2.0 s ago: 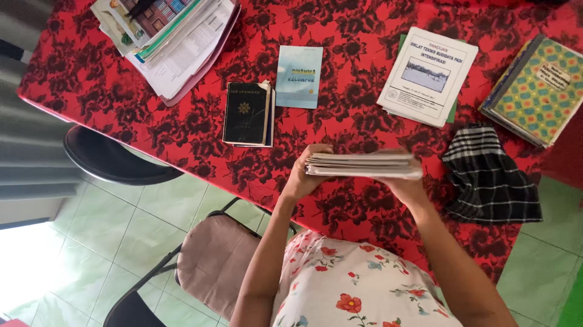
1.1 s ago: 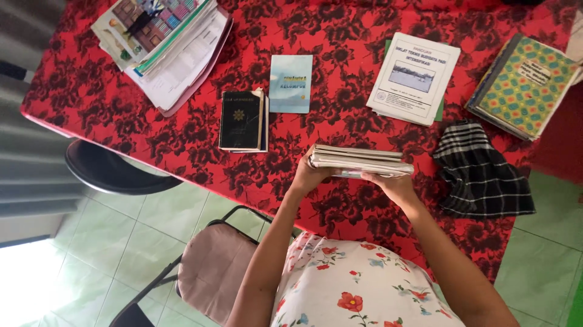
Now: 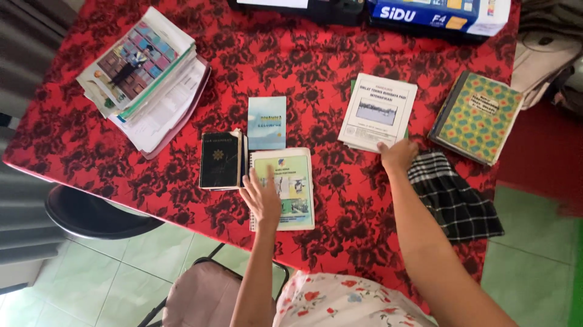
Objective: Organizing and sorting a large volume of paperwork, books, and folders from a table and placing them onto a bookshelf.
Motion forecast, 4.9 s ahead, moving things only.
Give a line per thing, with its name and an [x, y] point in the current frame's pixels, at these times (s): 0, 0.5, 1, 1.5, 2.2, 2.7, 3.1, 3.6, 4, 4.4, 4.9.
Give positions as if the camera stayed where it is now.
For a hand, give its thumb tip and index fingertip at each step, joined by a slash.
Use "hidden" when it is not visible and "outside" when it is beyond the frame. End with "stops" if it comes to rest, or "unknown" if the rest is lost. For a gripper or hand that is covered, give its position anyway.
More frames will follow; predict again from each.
stack of booklets with spiral notebook: [282, 189] [270, 185] stops
white booklet with cover photo: [378, 113] [365, 155] [355, 224] [360, 224] [362, 225] [361, 209] [381, 199] [391, 199] [373, 208] [392, 200] [374, 206]
black and white plaid cloth: [455, 198] [455, 198] [432, 198] [400, 217] [372, 213] [426, 197] [473, 194] [370, 219] [419, 203] [388, 232] [443, 226]
left hand: [272, 185]/[266, 166] [304, 197]/[305, 178] [324, 233]/[323, 223] [330, 236]/[330, 216] [327, 238]/[327, 222] [325, 233]/[328, 216] [344, 235]/[361, 221] [347, 242]/[338, 205] [353, 247]/[338, 206] [353, 244]/[343, 200] [375, 246]/[384, 220]
right hand: [379, 145]/[400, 145] [375, 178]/[375, 171] [404, 203]/[424, 182] [378, 235]/[377, 216] [345, 209]/[348, 187] [416, 183]/[411, 169] [495, 190]/[504, 173] [349, 217]/[351, 194] [400, 198]/[403, 178] [359, 243]/[352, 224] [434, 220]/[428, 203]

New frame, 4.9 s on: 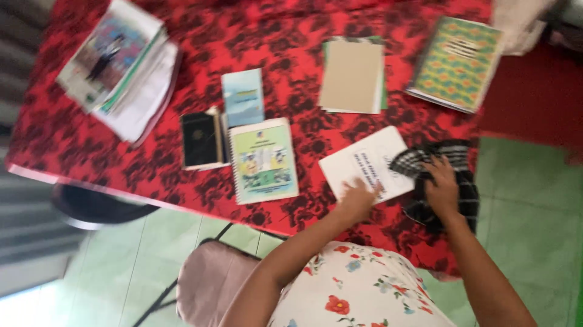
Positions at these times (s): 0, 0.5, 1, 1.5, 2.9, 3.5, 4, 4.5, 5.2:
white booklet with cover photo: [368, 169] [303, 163] [258, 162] [265, 139] stops
black and white plaid cloth: [439, 183] [440, 177] [432, 179] [412, 184] [443, 176] [409, 149] [391, 167] [427, 146] [455, 145]
striped notepad with cardboard back: [352, 75] [352, 75] [352, 75] [352, 75] [377, 145] [358, 154] [371, 140] [368, 151] [373, 164]
left hand: [372, 210]/[379, 183] [280, 188]/[277, 160] [242, 183]/[238, 168] [324, 173]/[327, 154] [362, 196]/[369, 185] [359, 201]/[358, 186] [358, 210]/[364, 202] [357, 207]/[367, 198] [350, 190]/[338, 152]
right hand: [430, 178]/[423, 162] [428, 166]/[428, 150] [417, 169]/[418, 150] [424, 140]/[429, 135] [455, 175]/[459, 161] [412, 153]/[409, 125] [370, 176]/[362, 163] [414, 145]/[413, 121] [391, 176]/[402, 165]

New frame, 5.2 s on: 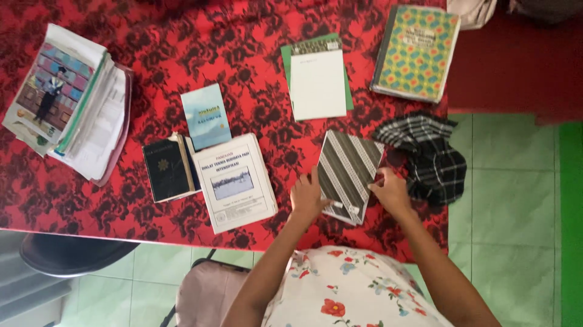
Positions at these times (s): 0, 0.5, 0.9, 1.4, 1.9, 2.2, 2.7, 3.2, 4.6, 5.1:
striped notepad with cardboard back: [348, 176] [346, 180] [354, 180] [359, 209] hidden hidden hidden hidden hidden hidden
olive patterned block note pad: [318, 80] [319, 81] [341, 91] [316, 167] [335, 175] [336, 179] [344, 186] [337, 171] [327, 185] [322, 220]
green booklet: [315, 74] [315, 74] [315, 74] [315, 74] [315, 74] [315, 74] [315, 74] [315, 74] [333, 79] [313, 178]
left hand: [331, 203]/[313, 166] [342, 209]/[338, 180] [342, 202]/[337, 181] [313, 162]/[307, 142] [324, 182]/[313, 156] [325, 180]/[306, 153] [324, 178]/[323, 168] [326, 173]/[306, 138] [323, 182]/[301, 166] [294, 166]/[298, 163]
right hand: [369, 182]/[378, 169] [326, 108]/[357, 99] [360, 109]/[366, 106] [347, 173]/[362, 162] [353, 188]/[371, 192] [351, 190]/[369, 183] [363, 184]/[381, 167] [347, 178]/[351, 167] [364, 100]/[361, 95] [310, 213]/[315, 185]

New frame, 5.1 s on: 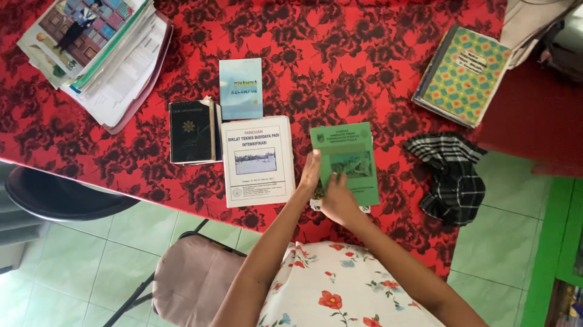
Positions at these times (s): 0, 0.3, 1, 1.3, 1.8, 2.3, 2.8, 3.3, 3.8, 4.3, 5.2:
stack of booklets with spiral notebook: hidden hidden hidden hidden hidden hidden [282, 176] [334, 176] [339, 167] [393, 255] outside
green booklet: [345, 164] [344, 162] [355, 172] [268, 175] [271, 172] [271, 165] [275, 179] [328, 201] [345, 194] [429, 272] hidden
left hand: [316, 151]/[319, 150] [326, 165]/[321, 145] [329, 174]/[308, 155] [263, 179]/[231, 168] [274, 183]/[251, 177] [265, 181]/[241, 164] [272, 187]/[258, 170] [308, 191]/[297, 160] [324, 183]/[317, 158] [376, 254]/[380, 235] outside
right hand: [328, 199]/[337, 174] [355, 166]/[381, 148] [355, 177]/[360, 159] [284, 175]/[287, 155] [289, 178]/[306, 158] [298, 168]/[302, 166] [300, 177]/[309, 167] [345, 192]/[353, 168] [346, 187]/[355, 169] [404, 263]/[404, 249] outside

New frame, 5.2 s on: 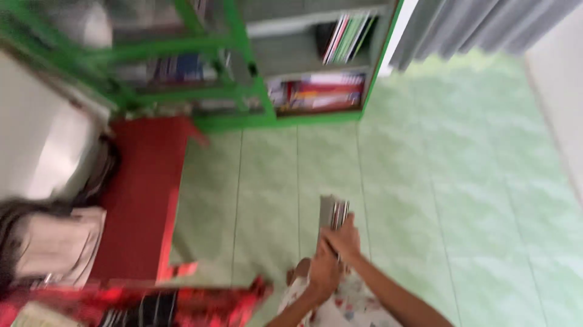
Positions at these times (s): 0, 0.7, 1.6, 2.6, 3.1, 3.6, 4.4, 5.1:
stack of booklets with spiral notebook: [334, 223] [317, 35] outside outside stops
stack of notebooks with yellow-green patterned cover: [41, 317] [41, 317] [41, 317] [41, 317] [41, 317] [41, 317] [113, 243] [126, 303]
left hand: [345, 259]/[324, 237] [342, 89]/[323, 69] outside [314, 94]/[305, 74] [296, 164]/[281, 144] [243, 262]/[219, 268] [123, 259]/[96, 285] outside
right hand: [323, 228]/[347, 218] [324, 70]/[336, 58] outside [331, 114]/[332, 95] [311, 156]/[300, 146] [224, 192]/[223, 190] [126, 236]/[139, 223] [134, 302]/[107, 281]

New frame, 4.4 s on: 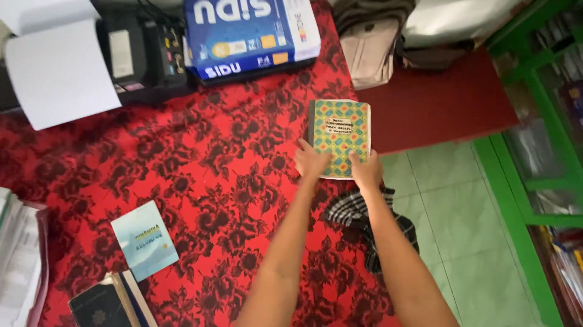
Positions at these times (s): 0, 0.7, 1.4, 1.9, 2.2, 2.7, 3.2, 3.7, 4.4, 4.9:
stack of notebooks with yellow-green patterned cover: [341, 139] [340, 218] [507, 301] outside outside outside outside outside outside outside
left hand: [329, 151]/[301, 138] [306, 213]/[294, 184] [388, 266]/[373, 221] outside/[566, 295] outside outside outside outside outside outside
right hand: [353, 150]/[363, 150] [336, 210]/[341, 178] [430, 256]/[431, 235] outside outside outside outside outside outside outside

